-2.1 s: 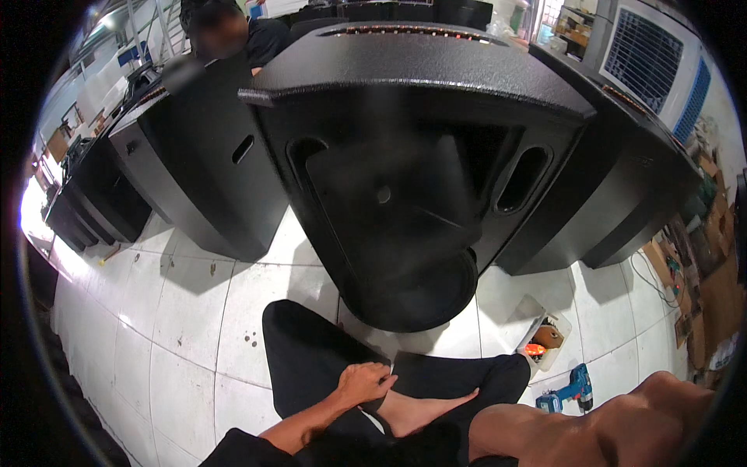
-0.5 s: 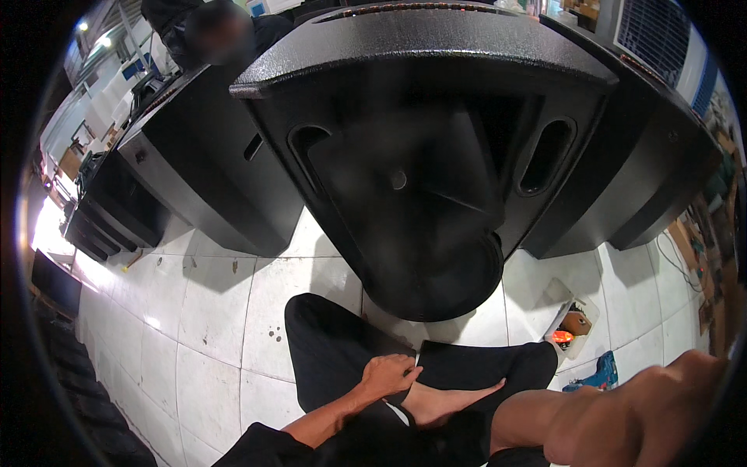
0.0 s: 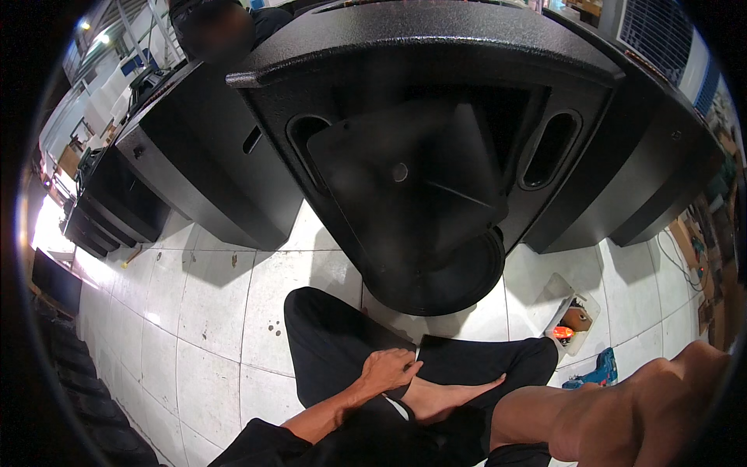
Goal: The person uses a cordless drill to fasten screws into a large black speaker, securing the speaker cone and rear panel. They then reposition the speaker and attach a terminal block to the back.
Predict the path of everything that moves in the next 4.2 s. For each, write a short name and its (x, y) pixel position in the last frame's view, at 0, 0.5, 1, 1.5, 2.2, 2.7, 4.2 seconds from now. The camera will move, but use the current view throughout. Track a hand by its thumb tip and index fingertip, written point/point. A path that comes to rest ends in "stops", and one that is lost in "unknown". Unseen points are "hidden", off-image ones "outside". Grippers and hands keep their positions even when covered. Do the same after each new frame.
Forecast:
left hand: (421, 365)/(409, 364) (420, 365)/(409, 364) (427, 364)/(416, 363) (424, 331)/(414, 307) (407, 264)/(403, 238) (325, 208)/(323, 182) (328, 222)/(324, 196)
right hand: (605, 463)/(629, 463) (596, 451)/(624, 451) (553, 417)/(569, 415) outside/(280, 463) (444, 262)/(462, 236) (420, 256)/(434, 228) (416, 262)/(432, 238)

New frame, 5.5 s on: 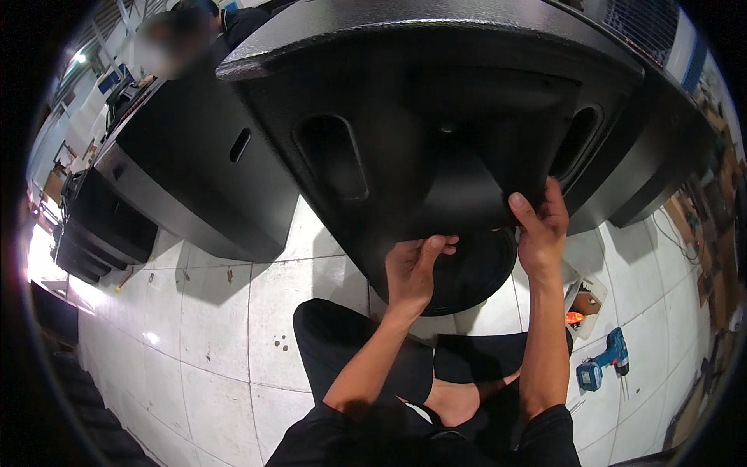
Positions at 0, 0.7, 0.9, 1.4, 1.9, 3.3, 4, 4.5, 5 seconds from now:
black speaker horn: (469, 152) (464, 151) (461, 140) (462, 141) (456, 143) (382, 119) (384, 129) (387, 125) (385, 114)
clear plastic screw box: (581, 307) (581, 307) (581, 307) (581, 307) (581, 307) (578, 306) (600, 319) stops
blue cordless drill with silver collar: (606, 357) (606, 357) (606, 357) (606, 357) (606, 357) (606, 357) (611, 355) (578, 391) (575, 417)
left hand: (437, 236)/(445, 234) (435, 217)/(430, 203) (432, 213)/(438, 210) (426, 206)/(442, 215) (397, 206)/(427, 194) (367, 187)/(389, 174) (369, 187)/(385, 168) (377, 186)/(383, 168) (365, 181)/(369, 161)
right hand: (511, 199)/(521, 173) (514, 198)/(526, 200) (501, 217)/(497, 220) (505, 198)/(477, 194) (489, 202)/(476, 219) (583, 326)/(587, 316) (606, 338)/(622, 335) (550, 412)/(567, 396) outside

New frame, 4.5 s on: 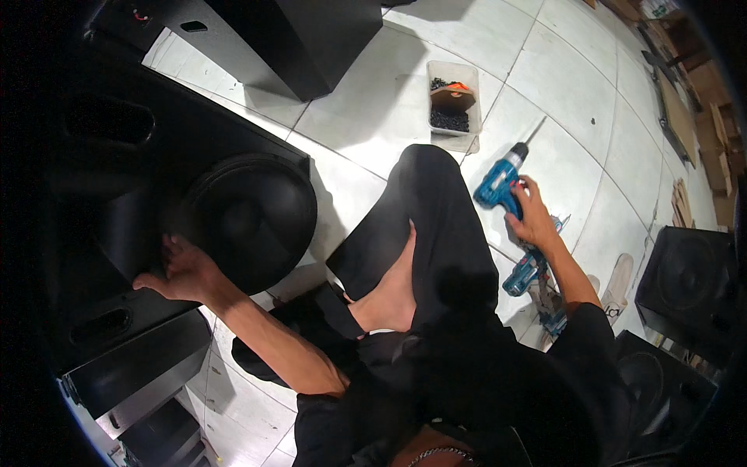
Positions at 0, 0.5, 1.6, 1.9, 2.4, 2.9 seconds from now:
blue cordless drill with silver collar: (505, 190) (525, 227) stops
teal cordless drill with gray grip: (537, 284) (537, 284) (539, 137) (544, 141) stops
right hand: (512, 217)/(513, 189) (543, 281)/(570, 265) (514, 130)/(518, 107) (461, 117)/(447, 111) (470, 123)/(461, 118) (499, 174)/(498, 169)

